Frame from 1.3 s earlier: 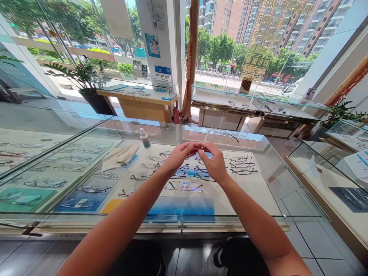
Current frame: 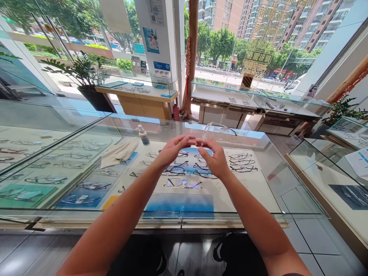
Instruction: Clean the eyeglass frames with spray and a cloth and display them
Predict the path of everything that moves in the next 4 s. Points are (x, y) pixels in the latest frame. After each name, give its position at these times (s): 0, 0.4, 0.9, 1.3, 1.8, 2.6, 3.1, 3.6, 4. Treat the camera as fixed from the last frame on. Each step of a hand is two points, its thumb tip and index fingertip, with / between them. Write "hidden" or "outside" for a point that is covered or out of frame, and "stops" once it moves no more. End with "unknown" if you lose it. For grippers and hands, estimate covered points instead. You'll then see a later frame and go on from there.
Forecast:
clear-framed eyeglasses: (207, 136) (215, 135) (217, 132) (209, 137) (197, 145) (204, 140) stops
small spray bottle: (143, 136) (140, 130) (142, 130) (162, 136) (178, 146) (188, 153) (166, 132) (148, 132) (152, 133)
left hand: (190, 137)/(196, 139) (148, 129)/(135, 122) (156, 131)/(150, 128) (150, 117)/(165, 140) (181, 133)/(180, 152) (193, 144)/(185, 160) (172, 129)/(172, 136) (154, 138)/(152, 136) (156, 141)/(147, 130)
right hand: (199, 148)/(195, 144) (209, 140)/(203, 141) (213, 137)/(206, 139) (208, 140)/(202, 142) (198, 149)/(191, 154) (204, 142)/(197, 145) (206, 141)/(198, 142) stops

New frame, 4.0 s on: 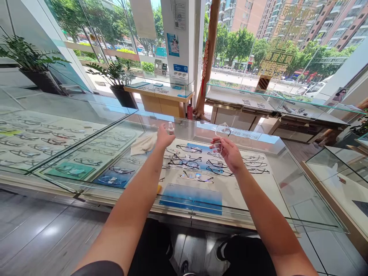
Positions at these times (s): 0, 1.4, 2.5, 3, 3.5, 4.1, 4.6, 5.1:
clear-framed eyeglasses: (220, 138) (227, 135) (226, 132) (224, 133) (222, 133) (222, 133) (226, 130) (224, 134)
beige cleaning cloth: (144, 144) (181, 126) (205, 150) (207, 154) (209, 155) (209, 157) (215, 154) (213, 151)
left hand: (173, 136)/(166, 126) (178, 115)/(179, 116) (207, 135)/(210, 137) (210, 141)/(217, 141) (216, 148)/(219, 144) (221, 149)/(222, 144) (224, 137)/(222, 143) (221, 138)/(220, 143)
right hand: (220, 139)/(214, 140) (228, 136)/(221, 136) (226, 137)/(219, 138) (223, 138)/(216, 138) (220, 140)/(212, 138) (220, 141)/(212, 137) (221, 140)/(217, 132) (222, 139)/(211, 138)

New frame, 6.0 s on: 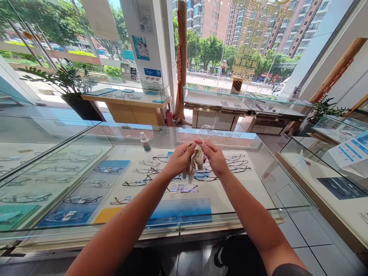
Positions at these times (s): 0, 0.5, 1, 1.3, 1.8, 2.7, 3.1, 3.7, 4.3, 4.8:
left hand: (198, 144)/(203, 147) (205, 156)/(205, 151) (200, 143)/(201, 146) (199, 143)/(201, 149) (202, 145)/(198, 150) (204, 150)/(205, 147) (197, 143)/(201, 147) (203, 147)/(206, 147) (199, 144)/(203, 151) (199, 144)/(201, 149)
right hand: (202, 144)/(194, 144) (205, 142)/(198, 140) (200, 147)/(193, 147) (196, 150)/(194, 145) (197, 151)/(194, 159) (204, 143)/(197, 144) (194, 154)/(193, 146) (203, 148)/(197, 145) (203, 143)/(198, 150) (202, 143)/(197, 145)

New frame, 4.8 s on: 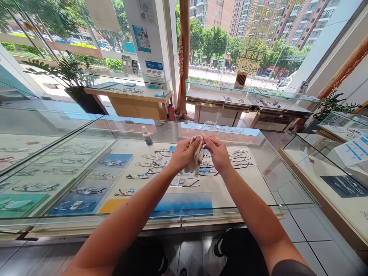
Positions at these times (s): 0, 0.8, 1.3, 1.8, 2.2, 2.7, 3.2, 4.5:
clear-framed eyeglasses: (207, 133) (219, 127) (214, 128) (222, 130) (224, 130) (212, 130) (200, 137) (193, 140)
beige cleaning cloth: (197, 154) (195, 149) (199, 142) (215, 141) (213, 148) (191, 136) (185, 132) (179, 128)
left hand: (202, 139)/(204, 145) (189, 127)/(193, 137) (193, 130)/(197, 132) (214, 159)/(219, 139) (207, 153)/(216, 145) (187, 134)/(189, 126) (185, 134)/(184, 120) (177, 136)/(177, 111)
right hand: (205, 138)/(199, 140) (219, 131)/(213, 132) (210, 135)/(208, 138) (218, 134)/(215, 137) (224, 130)/(220, 135) (215, 135)/(211, 140) (204, 142)/(202, 148) (198, 146)/(198, 153)

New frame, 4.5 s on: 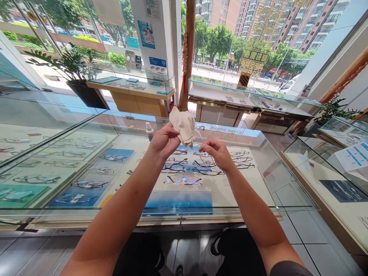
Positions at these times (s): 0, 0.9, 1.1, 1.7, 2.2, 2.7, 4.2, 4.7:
beige cleaning cloth: (183, 126) (194, 137) (197, 143) (198, 142) (198, 141) (197, 141) (196, 142) (194, 143)
left hand: (181, 134)/(181, 109) (199, 132)/(195, 125) (201, 134)/(200, 131) (203, 141)/(204, 133) (202, 145)/(203, 133) (200, 135)/(202, 138) (196, 131)/(196, 140) (197, 130)/(195, 140)

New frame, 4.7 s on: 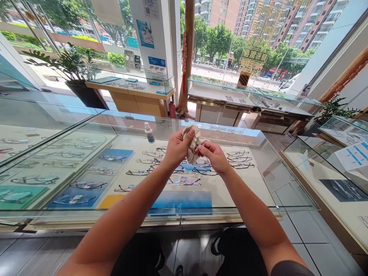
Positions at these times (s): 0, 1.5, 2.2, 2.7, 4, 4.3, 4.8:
clear-framed eyeglasses: (197, 143) (199, 142) (198, 141) (203, 134) (213, 131) (214, 129) (216, 128)
beige cleaning cloth: (193, 143) (196, 141) (194, 139) (191, 128) (140, 142) (134, 156) (129, 158)
left hand: (196, 130)/(194, 140) (197, 134)/(196, 139) (187, 124)/(192, 132) (185, 125)/(189, 118) (135, 115)/(132, 107) (136, 134)/(130, 122) (150, 137)/(143, 134)
right hand: (198, 145)/(197, 152) (203, 141)/(200, 149) (204, 141)/(200, 147) (208, 137)/(203, 142) (216, 133)/(213, 140) (218, 133)/(215, 139) (220, 132)/(216, 138)

